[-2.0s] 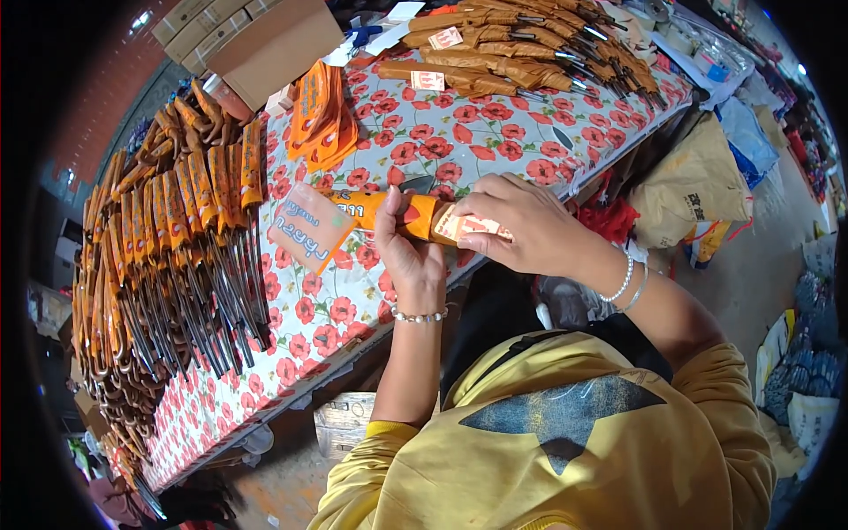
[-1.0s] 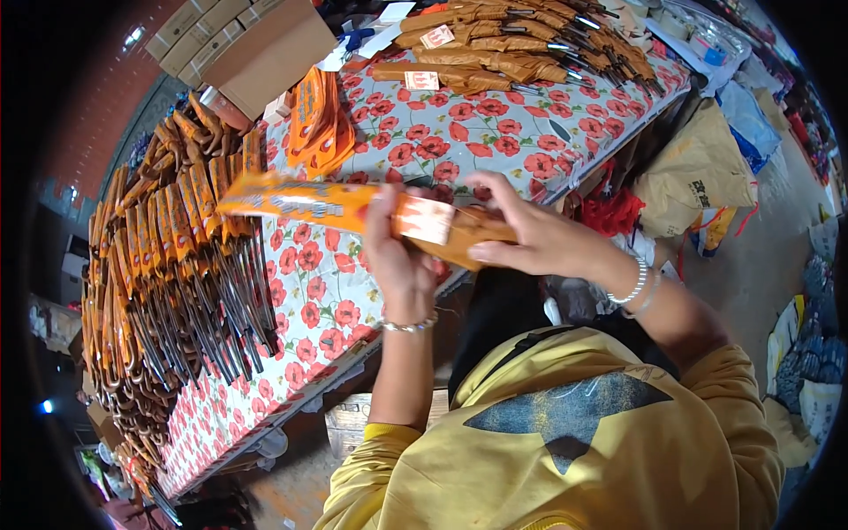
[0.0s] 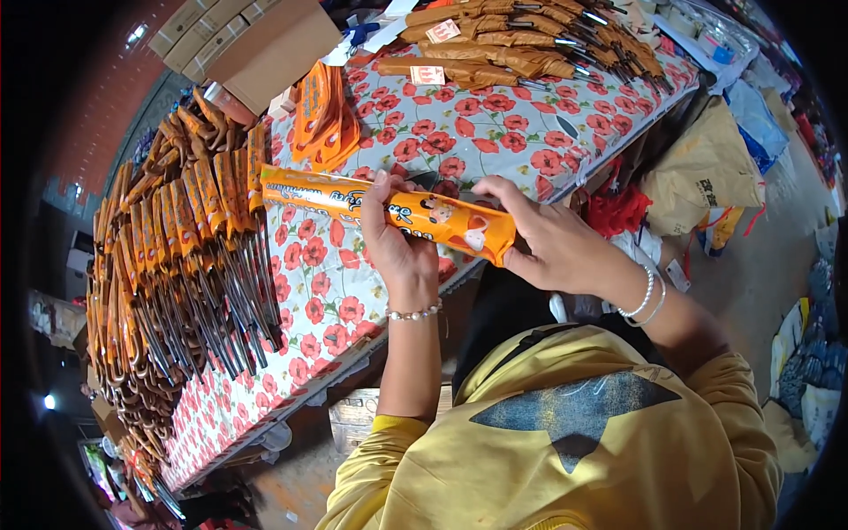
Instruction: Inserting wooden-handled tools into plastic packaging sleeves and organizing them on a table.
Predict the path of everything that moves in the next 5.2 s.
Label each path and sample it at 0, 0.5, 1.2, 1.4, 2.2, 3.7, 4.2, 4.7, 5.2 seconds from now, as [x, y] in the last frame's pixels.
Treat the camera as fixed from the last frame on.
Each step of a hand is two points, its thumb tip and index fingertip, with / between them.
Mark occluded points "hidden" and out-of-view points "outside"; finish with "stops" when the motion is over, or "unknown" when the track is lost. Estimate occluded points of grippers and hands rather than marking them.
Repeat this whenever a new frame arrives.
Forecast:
brown folded umbrella with metal shaft: [411, 215] [387, 219] [326, 191] [328, 145] [352, 128] [244, 191] stops
orange printed plastic sleeve: [387, 208] [365, 214] [298, 185] [298, 140] [328, 119] [243, 177] stops
orange printed plastic sleeve: [311, 101] [311, 101] [311, 101] [311, 101] [311, 101] [305, 102] [310, 103] [352, 101] [439, 128]
left hand: [379, 179]/[387, 178] [332, 185]/[337, 184] [256, 170]/[278, 161] [311, 148]/[346, 137] [376, 160]/[354, 141] [303, 136]/[300, 133] [271, 133]/[276, 139] [415, 145]/[404, 141] [475, 190]/[468, 174]
right hand: [504, 247]/[491, 191] [536, 228]/[547, 227] [547, 299]/[559, 298] [478, 271]/[485, 258] [473, 248]/[476, 240] [503, 178]/[495, 161] [504, 190]/[491, 170] [507, 189]/[494, 169] [520, 104]/[526, 88]

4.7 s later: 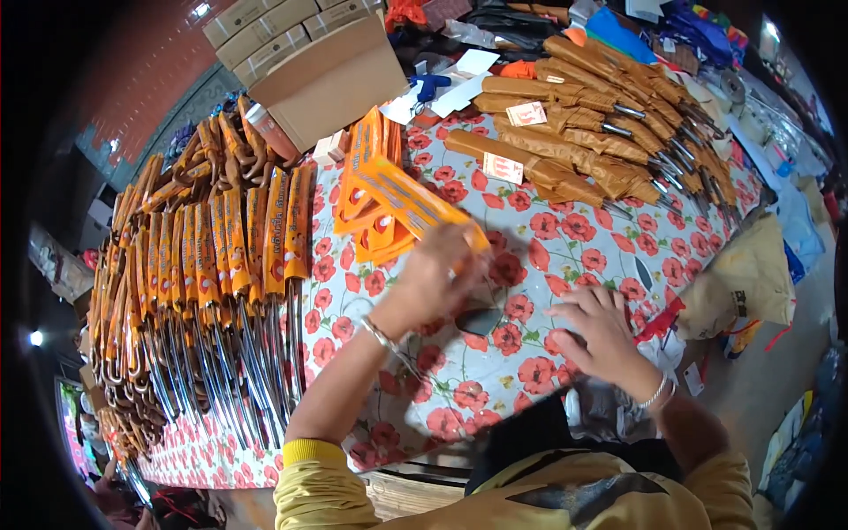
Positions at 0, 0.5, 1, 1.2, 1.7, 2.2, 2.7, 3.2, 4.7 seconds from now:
brown folded umbrella with metal shaft: [533, 168] [533, 172] [562, 290] [555, 336] [686, 444] [681, 340] [654, 314] [593, 336] [605, 358]
orange printed plastic sleeve: [417, 209] [515, 265] [484, 405] [484, 405] [484, 405] [484, 405] [505, 269] [507, 260] [503, 269]
left hand: [479, 266]/[467, 259] [535, 336]/[529, 309] [393, 193]/[447, 165] [321, 304]/[389, 223] [729, 516]/[753, 492] [758, 375]/[768, 349] [540, 330]/[532, 304] [541, 320]/[536, 309] [538, 332]/[533, 322]
right hand: [566, 334]/[558, 309] [592, 220]/[601, 201] [670, 381]/[661, 356] [672, 391]/[671, 348] [635, 492]/[639, 453] [631, 394]/[639, 347] [642, 345]/[637, 324] [584, 367]/[582, 344] [571, 386]/[559, 336]

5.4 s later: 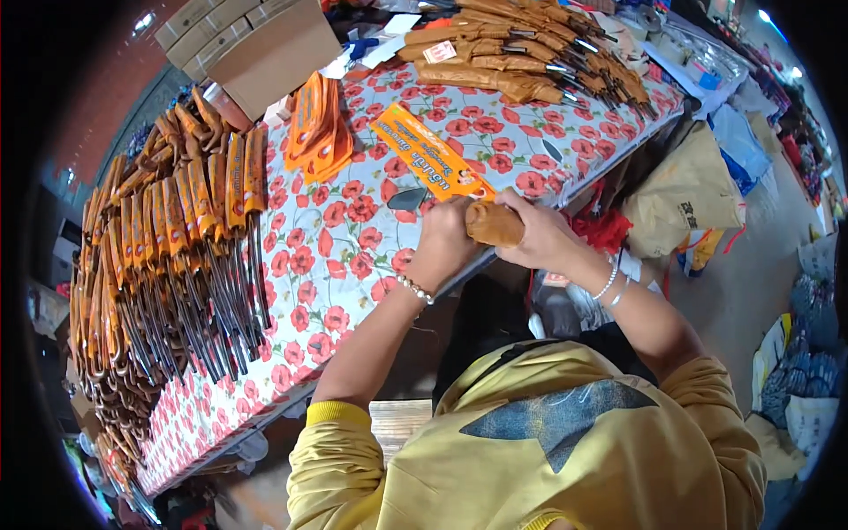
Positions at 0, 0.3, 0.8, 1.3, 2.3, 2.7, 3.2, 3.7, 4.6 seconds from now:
brown folded umbrella with metal shaft: [517, 231] [551, 235] [554, 236] [548, 237] [522, 224] [515, 195] [498, 196] [461, 214] [457, 231]
orange printed plastic sleeve: [427, 155] [427, 156] [436, 149] [431, 149] [404, 158] [351, 154] [359, 161] [320, 160] [329, 176]
left hand: [480, 221]/[475, 211] [473, 208]/[469, 199] [484, 200]/[477, 201] [469, 189]/[438, 183] [453, 189]/[467, 166] [491, 199]/[487, 173] [471, 170]/[476, 161] [402, 173]/[412, 165] [392, 194]/[402, 182]
right hand: [502, 247]/[499, 203] [525, 242]/[533, 209] [519, 241]/[527, 204] [513, 240]/[521, 208] [495, 226]/[497, 236] [483, 214]/[498, 188] [475, 217]/[472, 150] [538, 251]/[534, 211] [483, 209]/[475, 189]

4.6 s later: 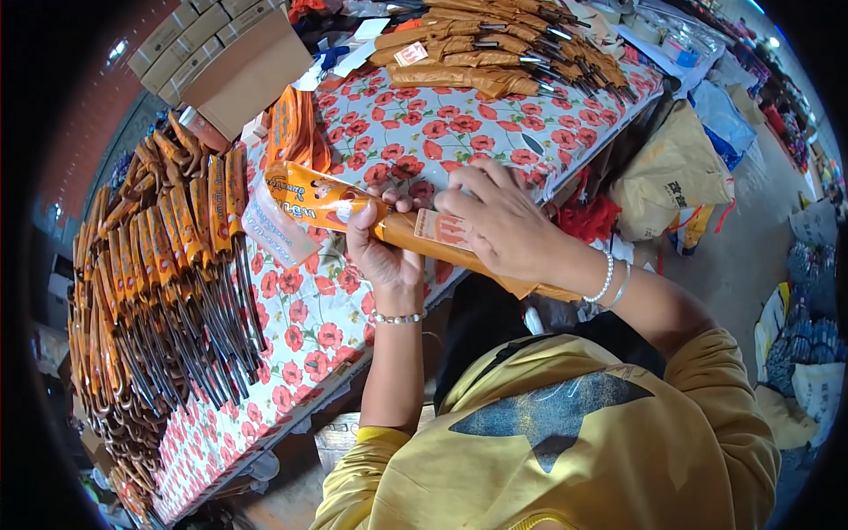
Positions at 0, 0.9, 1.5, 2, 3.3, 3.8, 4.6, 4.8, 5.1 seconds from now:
brown folded umbrella with metal shaft: [437, 238] [443, 251] [442, 240] [399, 206] [358, 226] [305, 228] [276, 303] [303, 247] [289, 248]
orange printed plastic sleeve: [302, 196] [327, 191] [329, 175] [367, 190] [266, 213] [225, 215] [189, 308] [225, 239] [206, 239]
left hand: [368, 207]/[378, 194] [401, 207]/[413, 197] [403, 192]/[421, 193] [449, 229]/[474, 216] [237, 223]/[270, 188] [325, 224]/[334, 182] [260, 268]/[272, 192] [239, 262]/[235, 192] [313, 285]/[289, 201]
right hand: [461, 213]/[451, 194] [448, 261]/[434, 225] [440, 233]/[444, 202] [478, 241]/[475, 263] [496, 255]/[486, 233] [472, 251]/[439, 252] [487, 280]/[442, 290] [491, 269]/[446, 277] [472, 271]/[450, 258]

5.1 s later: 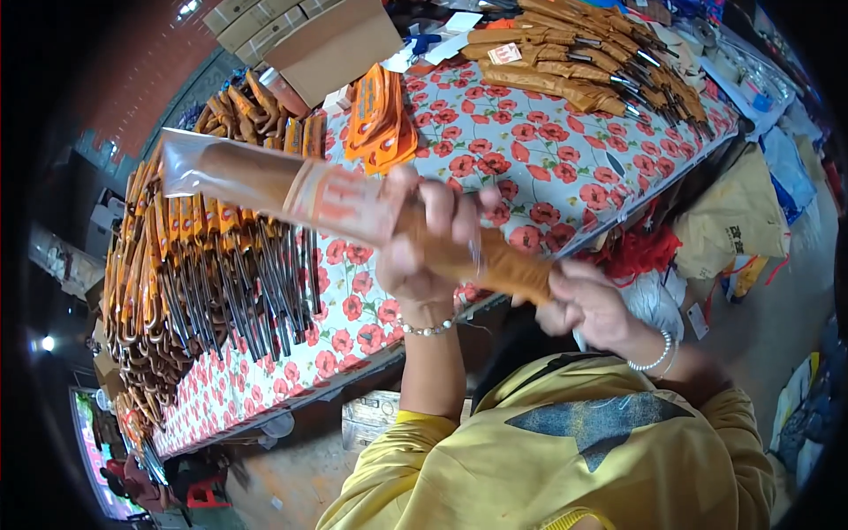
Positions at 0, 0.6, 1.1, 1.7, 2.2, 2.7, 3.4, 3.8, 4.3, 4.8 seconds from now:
brown folded umbrella with metal shaft: [384, 216] [441, 222] [436, 203] [448, 205] [379, 195] [383, 115] [283, 146] [214, 182] [256, 194] [266, 177]
orange printed plastic sleeve: [305, 189] [397, 212] [387, 186] [426, 193] [349, 186] [366, 102] [263, 139] [202, 170] [251, 181] [265, 163]
left hand: [409, 256]/[399, 171] [334, 177]/[352, 149] [324, 180]/[341, 147] [422, 165]/[441, 169] [332, 164]/[348, 166] [418, 158]/[441, 149] [392, 206]/[380, 186] [279, 257]/[267, 242] [289, 230]/[294, 234] [309, 185]/[302, 177]
right hand: [554, 274]/[531, 258] [559, 279]/[557, 240] [575, 272]/[572, 253] [529, 256]/[530, 260] [586, 319]/[601, 317] [552, 287]/[549, 290] [476, 295]/[470, 286] [509, 263]/[494, 243] [512, 272]/[494, 254] [509, 271]/[488, 251]

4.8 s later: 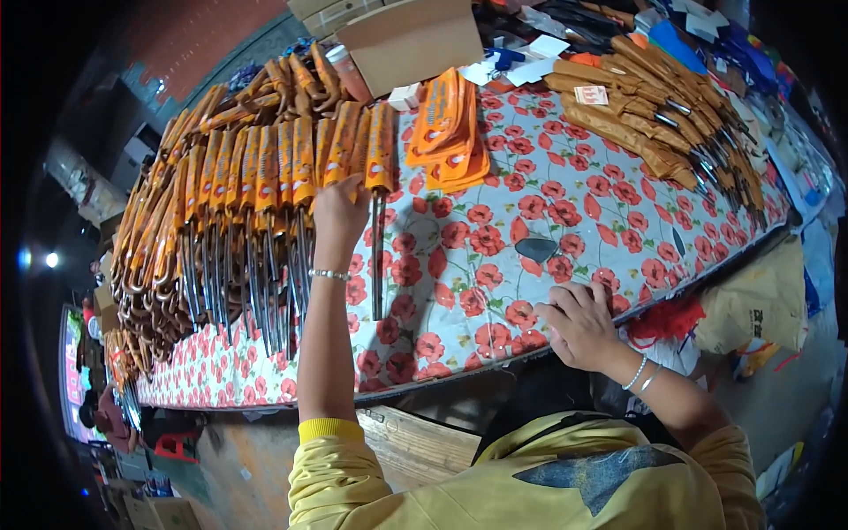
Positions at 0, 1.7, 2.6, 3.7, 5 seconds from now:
orange printed plastic sleeve: [440, 111] [576, 180] [573, 184] [701, 239] [569, 192]
brown folded umbrella with metal shaft: [633, 139] [633, 139] [599, 160] [662, 345] [643, 288]
left hand: [362, 187]/[356, 176] [604, 256]/[599, 252] [597, 238]/[595, 216] [724, 402]/[739, 334] [590, 263]/[587, 252]
right hand: [555, 331]/[541, 307] [606, 276]/[607, 260] [643, 231]/[654, 225] [652, 404]/[637, 329] [644, 316]/[651, 282]

